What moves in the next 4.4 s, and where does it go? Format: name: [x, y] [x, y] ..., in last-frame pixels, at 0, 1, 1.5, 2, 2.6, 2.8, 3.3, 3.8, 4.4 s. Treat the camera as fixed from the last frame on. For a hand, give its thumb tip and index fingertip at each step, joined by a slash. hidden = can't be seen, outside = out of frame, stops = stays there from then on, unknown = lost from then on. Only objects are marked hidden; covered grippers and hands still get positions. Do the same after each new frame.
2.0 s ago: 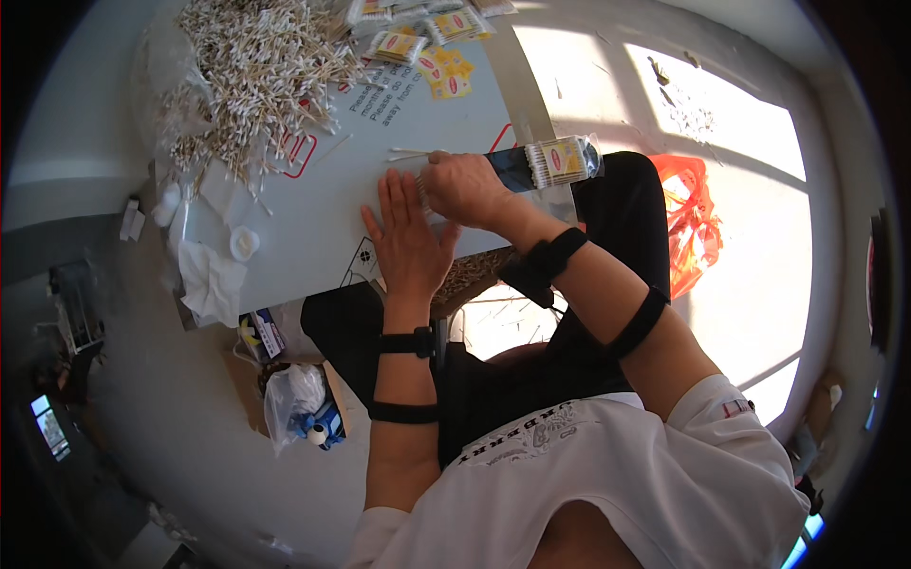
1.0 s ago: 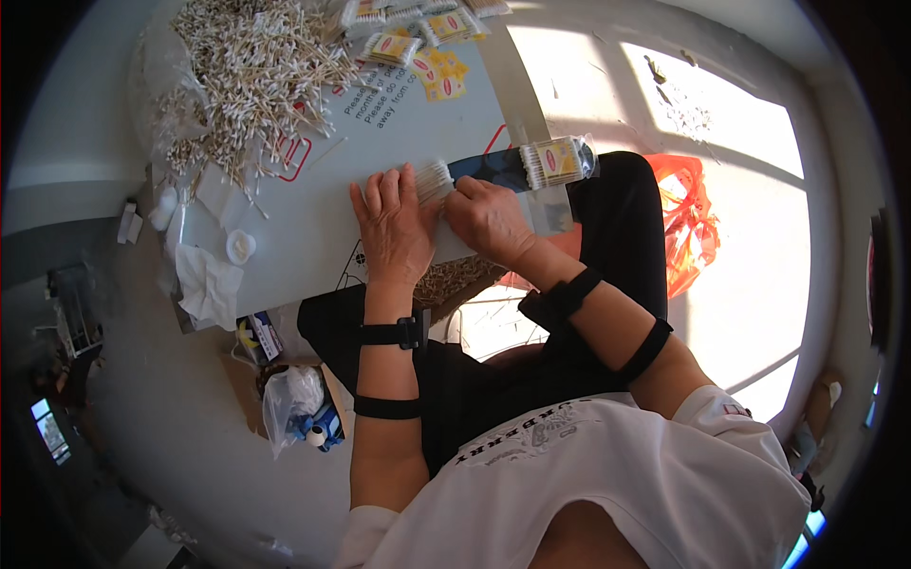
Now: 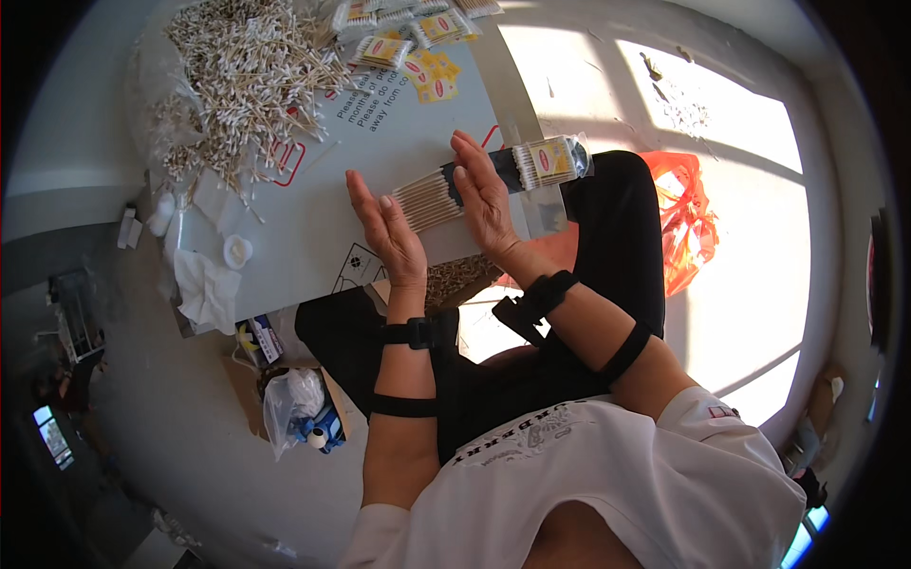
bunch of cotton swabs: [426, 201] [431, 194] [430, 188] [437, 197] [442, 195] stops
left hand: [393, 195]/[361, 167] [451, 217]/[417, 173] [439, 203]/[413, 166] [420, 188]/[392, 156] unknown
right hand: [455, 173]/[449, 145] [469, 214]/[462, 181] [462, 227]/[461, 219] [451, 190]/[448, 161] [469, 211]/[464, 195] [469, 210]/[466, 195] [472, 213]/[475, 201] [471, 217]/[477, 213] [470, 209]/[477, 209]

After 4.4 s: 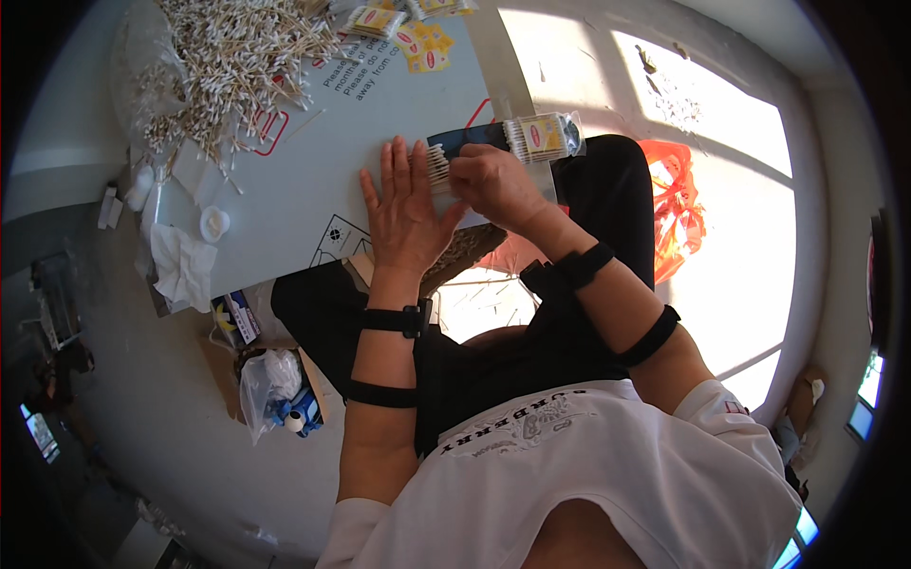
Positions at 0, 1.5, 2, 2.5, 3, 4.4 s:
left hand: [460, 203]/[419, 144] [399, 160]/[367, 129] [395, 153]/[385, 127] [444, 189]/[415, 145] [413, 167]/[389, 134] [455, 210]/[419, 154]
right hand: [458, 183]/[465, 183] [442, 142]/[432, 109] [443, 148]/[437, 120] [450, 129]/[439, 107] [451, 137]/[444, 115] [450, 181]/[431, 144]

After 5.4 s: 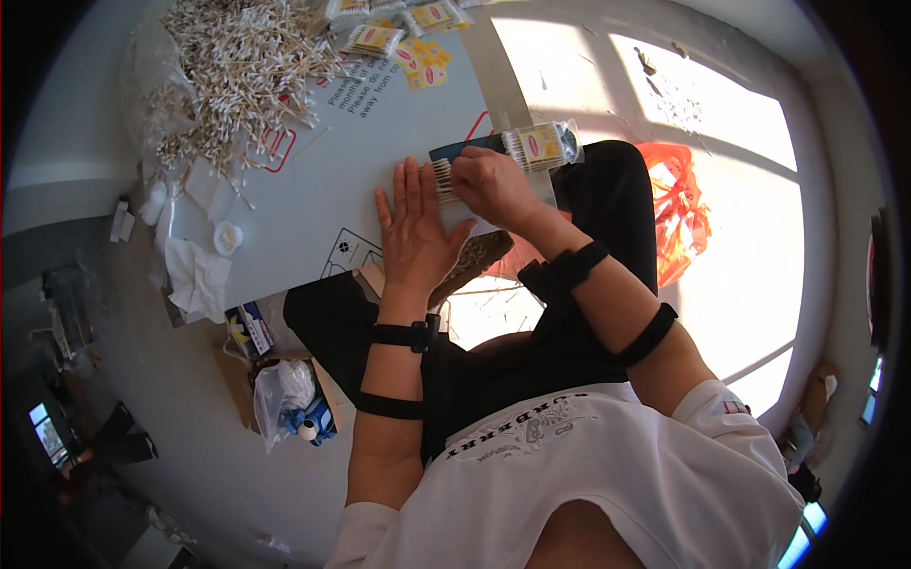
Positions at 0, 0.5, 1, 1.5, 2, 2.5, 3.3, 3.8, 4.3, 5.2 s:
bunch of cotton swabs: [440, 178] [442, 176] [440, 183] [437, 184] [443, 180] [446, 177] hidden hidden hidden [494, 155]
right hand: [461, 182]/[465, 184] [458, 188]/[455, 170] [453, 207]/[437, 174] [453, 210]/[439, 183] [453, 173]/[444, 156] [447, 195]/[441, 162] [545, 108]/[556, 107] [536, 115]/[538, 136] [537, 116]/[540, 139] [546, 119]/[531, 137]

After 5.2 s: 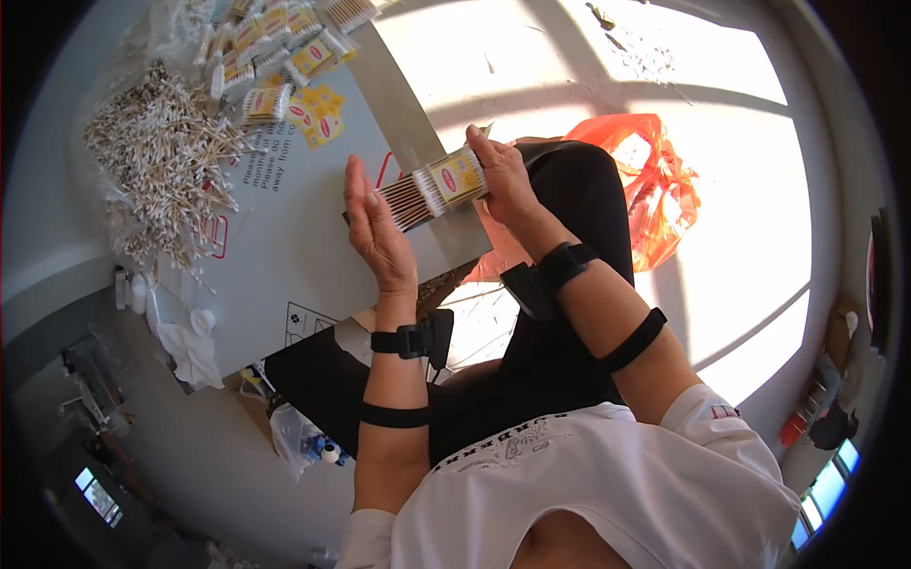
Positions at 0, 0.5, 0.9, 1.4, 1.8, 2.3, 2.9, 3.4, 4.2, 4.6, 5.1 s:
bunch of cotton swabs: [406, 201] [408, 201] [420, 194] [425, 190] [431, 187] hidden hidden hidden hidden hidden hidden
left hand: [365, 193]/[354, 161] [365, 195]/[357, 162] [378, 191]/[370, 154] [380, 193]/[373, 151] [383, 190]/[381, 148] [384, 190]/[378, 148] [376, 198]/[380, 147] [379, 203]/[382, 145] unknown
right hand: [469, 129]/[459, 153] [467, 132]/[457, 155] [468, 134]/[456, 158] [469, 136]/[459, 163] [467, 136]/[460, 164] [470, 133]/[478, 132] [465, 210]/[434, 170] [458, 213]/[424, 173] [461, 208]/[429, 168] [461, 209]/[431, 171] [462, 207]/[433, 174]

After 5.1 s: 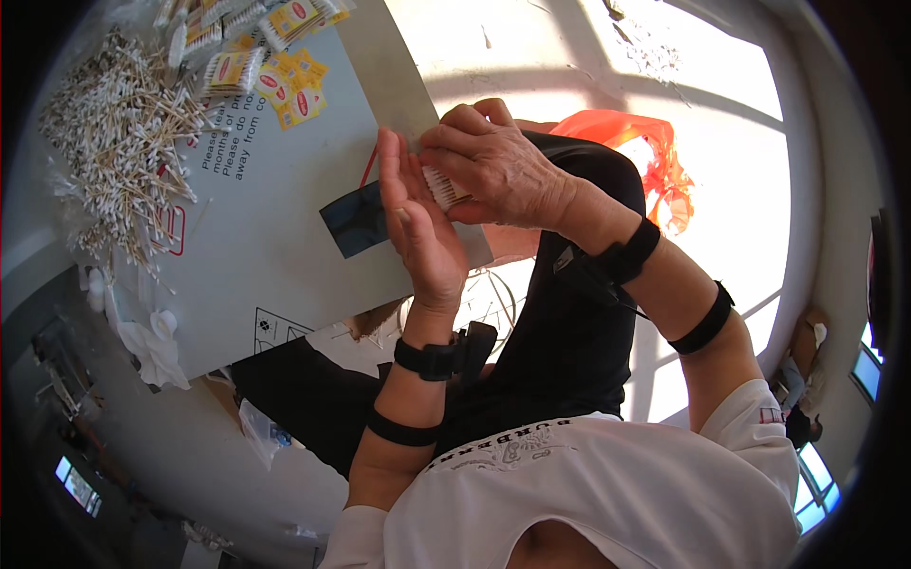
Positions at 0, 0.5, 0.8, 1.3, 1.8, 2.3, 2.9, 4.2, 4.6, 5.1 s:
clear swab packet with yellow label: [450, 185] [449, 184] [451, 184] [451, 184] [463, 178] [480, 170] [477, 175] [454, 174] [437, 178] [440, 179]
left hand: [379, 212]/[389, 133] [408, 216]/[370, 152] [494, 239]/[413, 178] [505, 247]/[410, 174] [474, 252]/[411, 185] [462, 279]/[439, 224] [477, 284]/[449, 221] [398, 201]/[362, 155] [402, 201]/[365, 156] [453, 226]/[384, 176]
right hand: [461, 205]/[433, 166] [457, 207]/[427, 161] [464, 216]/[430, 158] [460, 221]/[429, 160] [470, 219]/[435, 151] [477, 222]/[465, 121] [481, 241]/[463, 123] [493, 116]/[463, 135] [453, 131]/[454, 130] [456, 152]/[464, 117]

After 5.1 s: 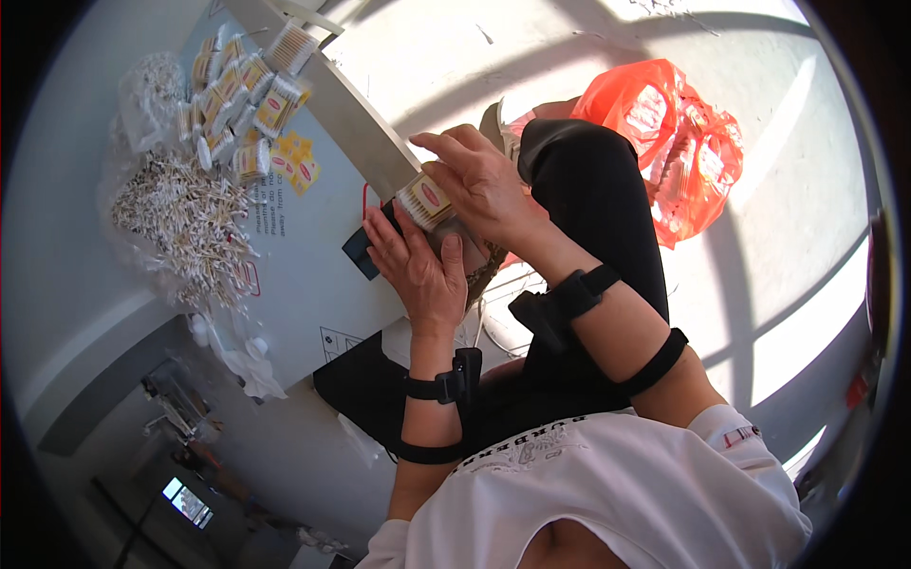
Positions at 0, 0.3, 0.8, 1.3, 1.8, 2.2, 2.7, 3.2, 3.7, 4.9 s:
clear swab packet with yellow label: [426, 199] [431, 197] [438, 198] [442, 199] [443, 199] [463, 177] [458, 181] [462, 179] [507, 147] [477, 346]
left hand: [452, 235]/[388, 207] [487, 242]/[404, 204] unknown
right hand: [431, 173]/[432, 139] [463, 206]/[422, 166] [465, 221]/[417, 182] [472, 223]/[419, 181] [467, 226]/[419, 180] [471, 115]/[465, 121] [443, 141]/[461, 149] [453, 138]/[473, 149] [498, 99]/[502, 121] [418, 299]/[429, 313]

